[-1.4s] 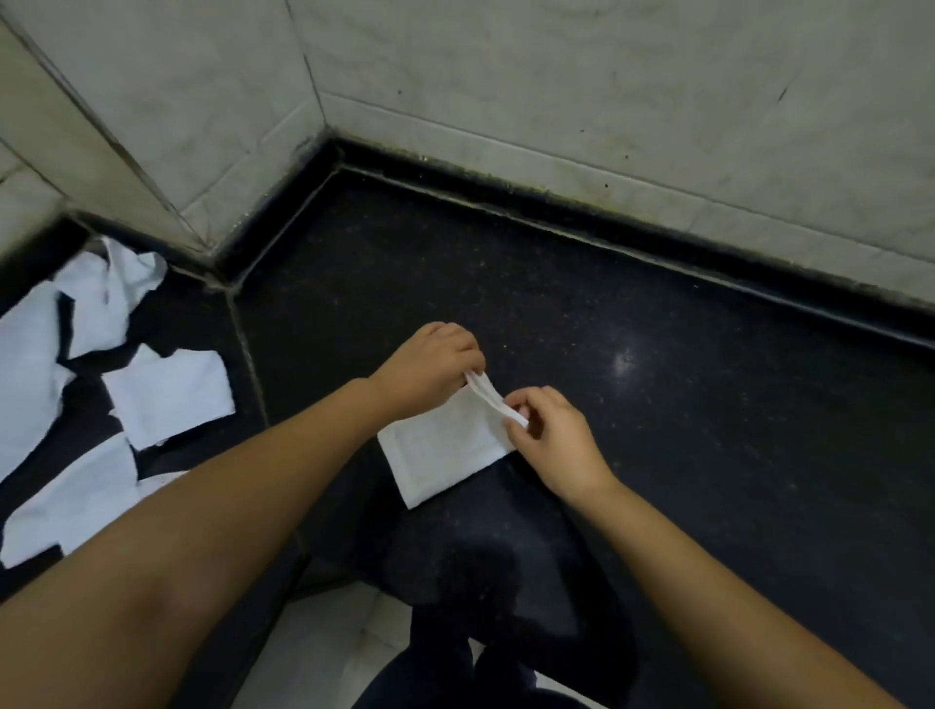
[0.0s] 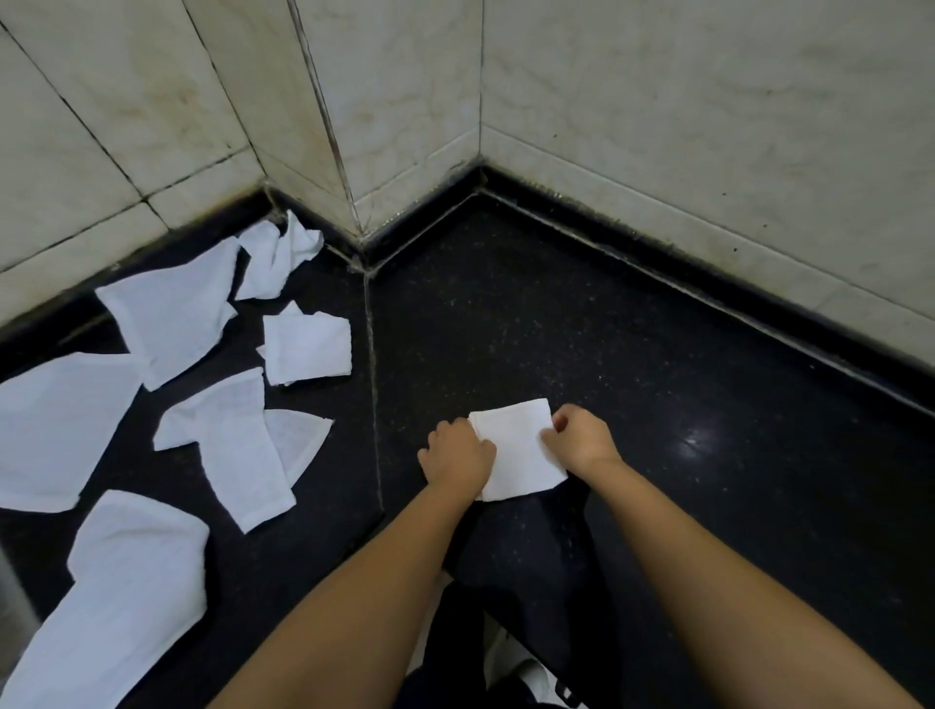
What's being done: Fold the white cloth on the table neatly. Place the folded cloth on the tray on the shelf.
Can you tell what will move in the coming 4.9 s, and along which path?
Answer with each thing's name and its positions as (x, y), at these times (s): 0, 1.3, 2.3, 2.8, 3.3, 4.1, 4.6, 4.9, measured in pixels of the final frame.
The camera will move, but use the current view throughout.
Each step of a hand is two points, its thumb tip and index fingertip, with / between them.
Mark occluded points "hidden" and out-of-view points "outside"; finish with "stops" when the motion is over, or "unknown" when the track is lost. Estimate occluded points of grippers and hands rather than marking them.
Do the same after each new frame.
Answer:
white cloth: (517, 449) outside hidden hidden hidden hidden hidden hidden
left hand: (480, 437)/(470, 432) outside unknown
right hand: (549, 429)/(552, 432) outside unknown

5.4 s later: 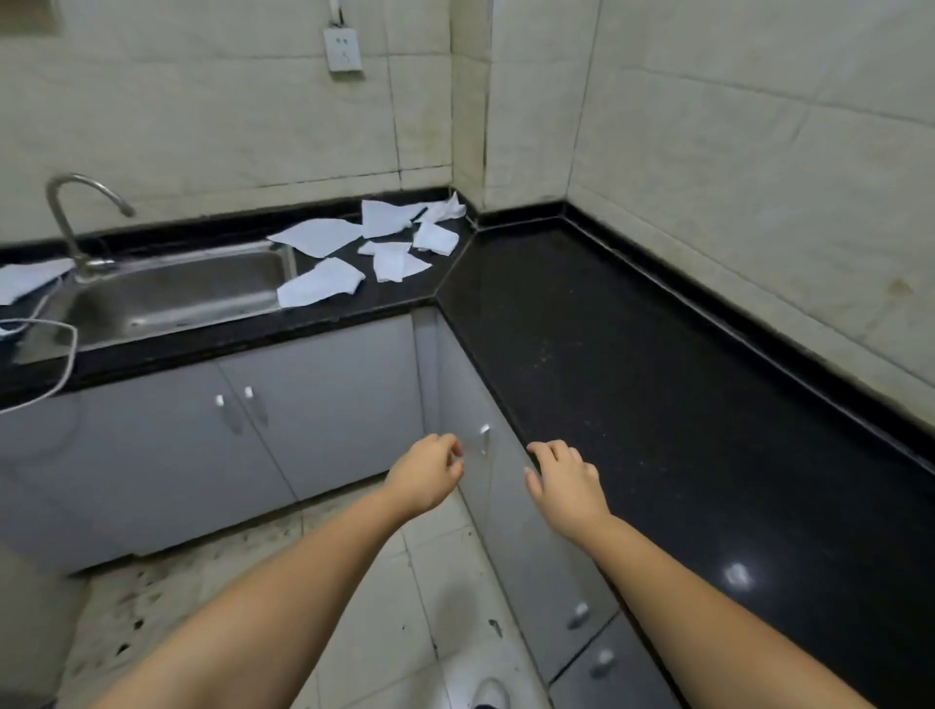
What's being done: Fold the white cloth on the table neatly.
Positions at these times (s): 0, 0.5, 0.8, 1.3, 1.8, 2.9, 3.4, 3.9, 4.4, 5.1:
white cloth: (392, 260) (392, 260) (392, 260) (394, 267) (393, 252) (504, 246) (493, 291) (497, 303) (486, 294) (477, 274)
left hand: (458, 458)/(458, 455) (420, 344)/(420, 346) (396, 288)/(399, 291) (385, 274)/(389, 273) (390, 249)/(394, 252) (467, 233)/(468, 240) (457, 264)/(454, 269) (465, 264)/(464, 263) (490, 295)/(496, 293) (466, 273)/(470, 275)
right hand: (526, 466)/(528, 445) (464, 343)/(465, 333) (432, 291)/(435, 289) (399, 281)/(397, 275) (408, 236)/(408, 239) (546, 236)/(539, 234) (534, 270)/(529, 274) (539, 277)/(538, 281) (526, 291)/(528, 292) (502, 259)/(494, 257)

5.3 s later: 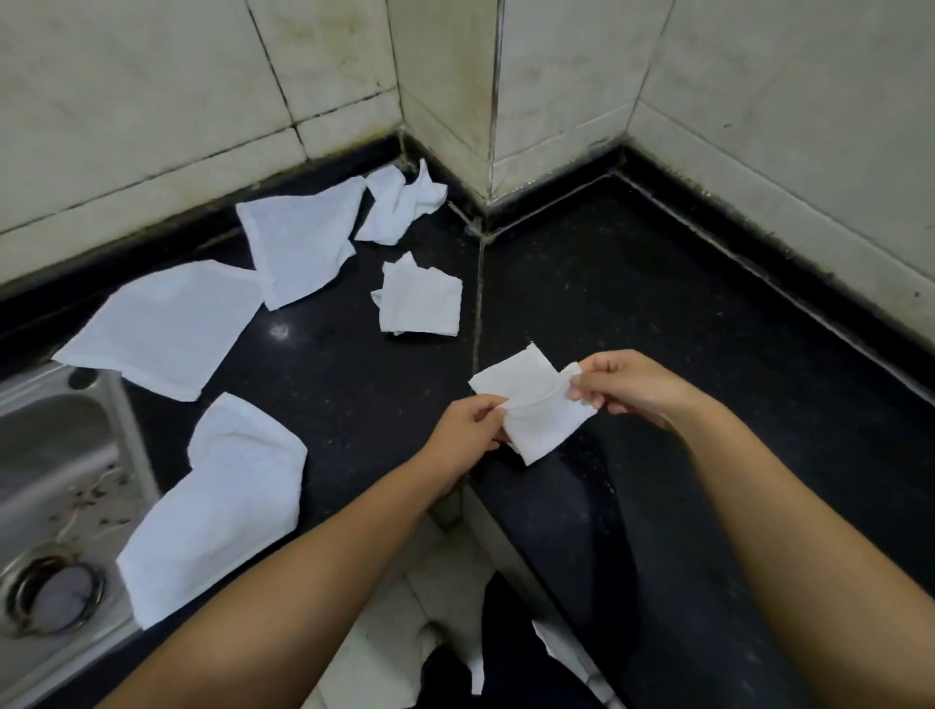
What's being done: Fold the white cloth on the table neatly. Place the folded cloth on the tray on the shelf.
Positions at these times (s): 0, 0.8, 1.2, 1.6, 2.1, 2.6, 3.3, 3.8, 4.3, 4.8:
white cloth: (535, 403) (535, 396) (540, 421) (542, 412) (589, 431) outside hidden hidden hidden hidden
left hand: (500, 407)/(518, 407) (507, 363)/(497, 342) (512, 400)/(491, 394) (511, 388)/(505, 387) (557, 407)/(562, 409) outside unknown
right hand: (569, 387)/(567, 391) (582, 362)/(581, 373) (580, 405)/(585, 424) (575, 401)/(579, 408) (643, 426)/(632, 420) outside unknown

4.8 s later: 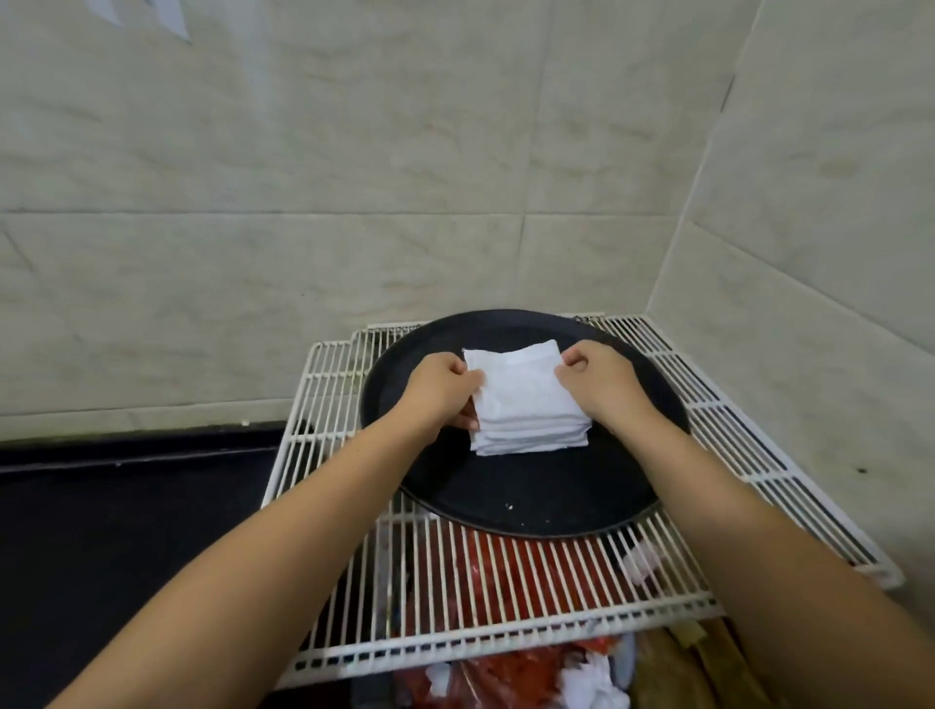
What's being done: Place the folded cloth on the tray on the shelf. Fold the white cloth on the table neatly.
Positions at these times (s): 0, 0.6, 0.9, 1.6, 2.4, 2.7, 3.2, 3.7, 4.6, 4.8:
white cloth: (522, 383) (478, 407) hidden hidden hidden hidden hidden hidden hidden hidden
left hand: (474, 373)/(463, 382) (317, 374)/(311, 398) outside unknown
right hand: (567, 364)/(559, 368) (436, 310)/(436, 307) outside outside unknown

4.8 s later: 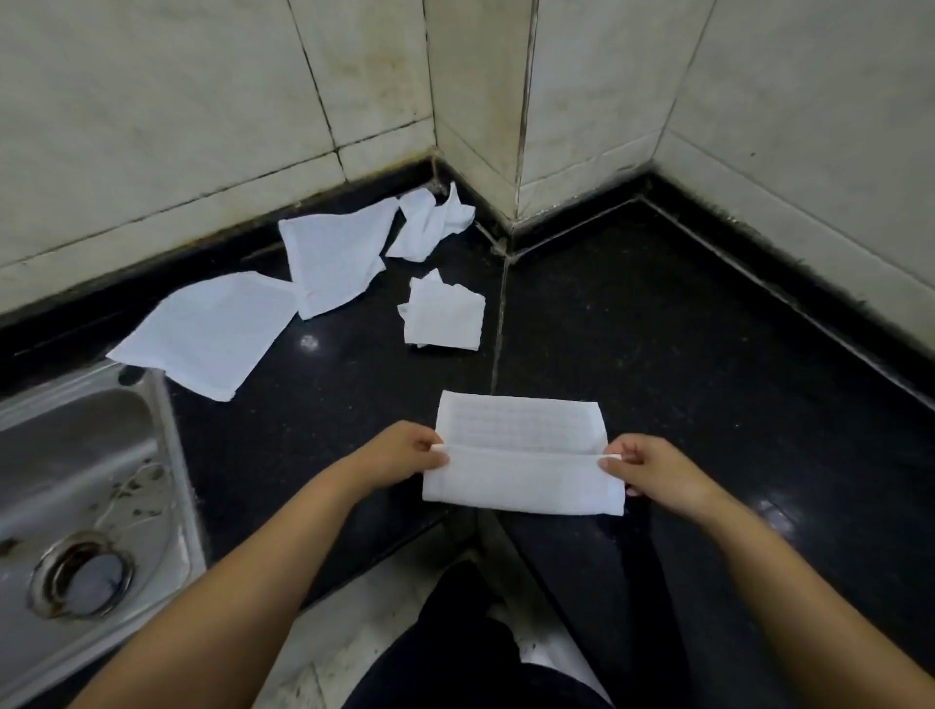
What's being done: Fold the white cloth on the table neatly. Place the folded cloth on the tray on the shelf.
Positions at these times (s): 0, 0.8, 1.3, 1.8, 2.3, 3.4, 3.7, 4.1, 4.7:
white cloth: (523, 455) (531, 436) (531, 432) (507, 421) (501, 419) (605, 446) outside hidden hidden
left hand: (447, 456)/(444, 466) (542, 430)/(545, 411) (593, 504)/(587, 510) (460, 417)/(467, 420) (455, 393)/(447, 385) (576, 409)/(575, 432) (665, 631)/(676, 643) outside unknown
right hand: (599, 462)/(604, 473) (600, 410)/(602, 408) (611, 428)/(608, 417) (506, 380)/(505, 384) (516, 361)/(519, 360) (642, 448)/(630, 440) outside unknown

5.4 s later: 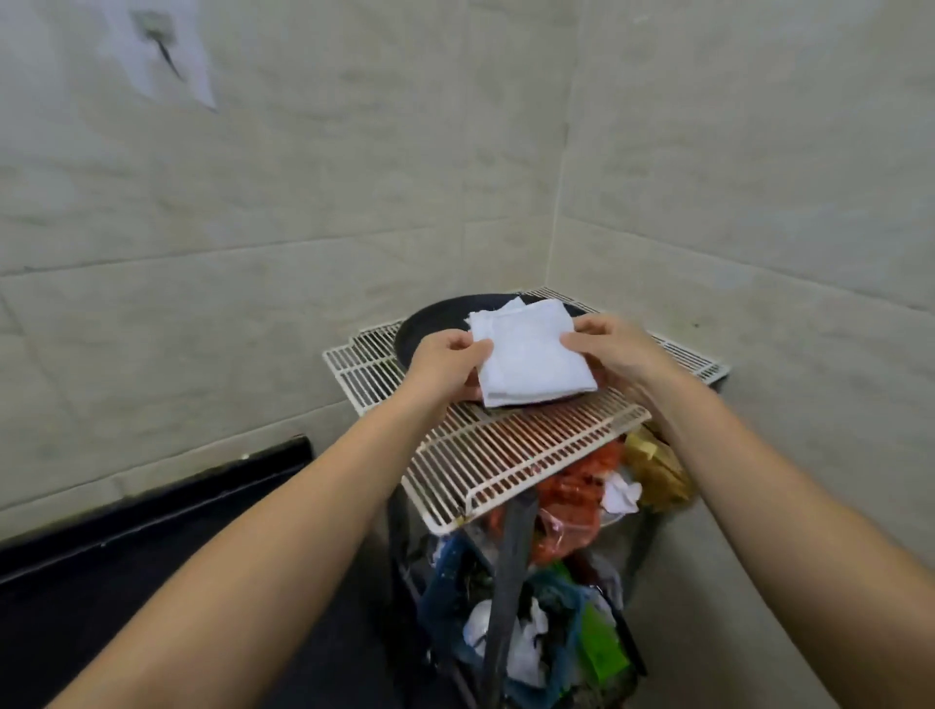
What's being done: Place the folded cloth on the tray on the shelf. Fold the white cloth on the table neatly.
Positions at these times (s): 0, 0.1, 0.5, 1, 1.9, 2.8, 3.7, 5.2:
white cloth: (530, 352) (531, 317) (519, 318) (513, 326) hidden hidden hidden hidden
left hand: (488, 341)/(490, 353) (493, 310)/(493, 321) (487, 323)/(482, 326) (461, 326)/(454, 343) unknown
right hand: (560, 340)/(556, 335) (552, 309)/(549, 305) (532, 317)/(532, 313) (519, 290)/(517, 283) unknown

